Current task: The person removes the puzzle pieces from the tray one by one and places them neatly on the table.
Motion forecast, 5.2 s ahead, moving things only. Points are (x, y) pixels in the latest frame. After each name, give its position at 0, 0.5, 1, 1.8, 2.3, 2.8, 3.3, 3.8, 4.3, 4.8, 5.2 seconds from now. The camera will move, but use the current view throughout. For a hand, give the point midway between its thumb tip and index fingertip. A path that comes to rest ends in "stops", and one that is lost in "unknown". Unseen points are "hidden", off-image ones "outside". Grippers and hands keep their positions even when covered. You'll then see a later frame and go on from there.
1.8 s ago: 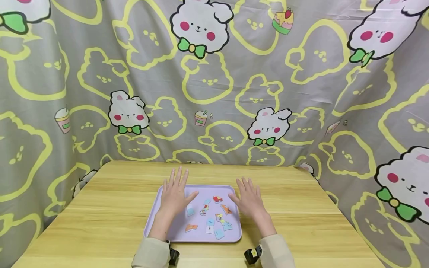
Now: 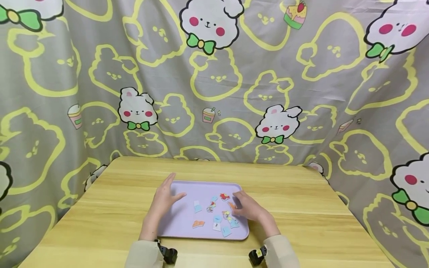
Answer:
narrow orange puzzle piece: (233, 206) (233, 206) (233, 206) (233, 206) (232, 205) (232, 206) (229, 202) (230, 199) (237, 199) (243, 199) (250, 199)
left hand: (179, 184) (170, 190) (165, 195) stops
right hand: (233, 205) (233, 208) (233, 209) (230, 208) (231, 209) (231, 210) (227, 205) (228, 200) (235, 200) (242, 200) (249, 200)

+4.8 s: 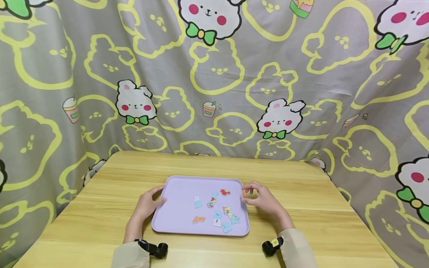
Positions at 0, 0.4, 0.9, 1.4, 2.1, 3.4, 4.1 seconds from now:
narrow orange puzzle piece: (244, 195) (251, 195) (254, 197) (254, 198) (254, 200) hidden hidden
right hand: (243, 196) (249, 197) (252, 197) (252, 201) (253, 203) (241, 204) (230, 215)

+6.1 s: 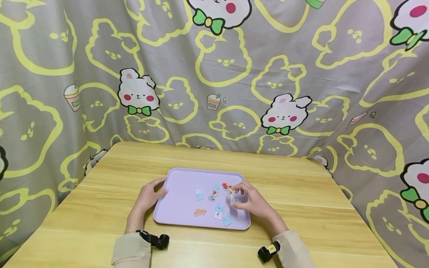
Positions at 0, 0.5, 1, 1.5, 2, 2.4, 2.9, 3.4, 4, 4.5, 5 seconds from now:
yellow and blue puzzle piece: (232, 196) (240, 194) (249, 194) (256, 194) (263, 194) (268, 194) (268, 196) stops
right hand: (231, 200) (238, 197) (247, 195) (255, 195) (262, 196) (268, 196) (268, 198) (267, 199) (268, 200) (267, 198) (262, 196)

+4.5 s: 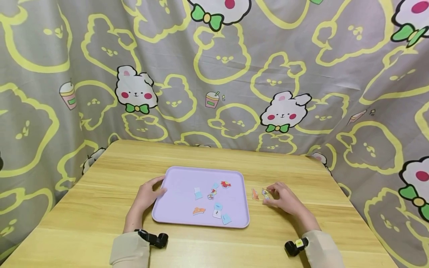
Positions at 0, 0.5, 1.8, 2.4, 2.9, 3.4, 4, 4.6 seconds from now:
red puzzle piece: (226, 185) (226, 185) (226, 185) (224, 185) (225, 186) (227, 183) (225, 181) (235, 181)
right hand: (266, 196) (261, 194) (233, 186) (224, 188) (224, 189) (225, 186) (225, 184) (234, 185)

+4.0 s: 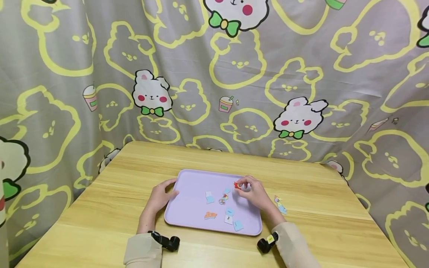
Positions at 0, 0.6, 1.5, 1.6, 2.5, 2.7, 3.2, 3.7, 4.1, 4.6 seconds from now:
red puzzle piece: (237, 185) (247, 186) (266, 188) (268, 189) (288, 194) (291, 194) (293, 198) (294, 202) stops
right hand: (237, 189) (246, 190) (265, 192) (267, 192) (287, 197) (291, 198) (294, 201) (294, 205) stops

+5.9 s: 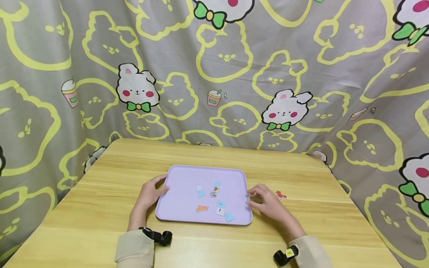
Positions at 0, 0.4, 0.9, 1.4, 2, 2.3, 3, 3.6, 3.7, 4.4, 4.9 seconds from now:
light blue square puzzle piece: (229, 217) (229, 217) (229, 217) (230, 216) (232, 203) (234, 201) (258, 194) (278, 192) (280, 192) (293, 193) (293, 195)
right hand: (247, 200) (236, 208) (229, 218) (230, 219) (232, 208) (235, 205) (260, 198) (281, 195) (284, 196) (296, 196) (296, 198)

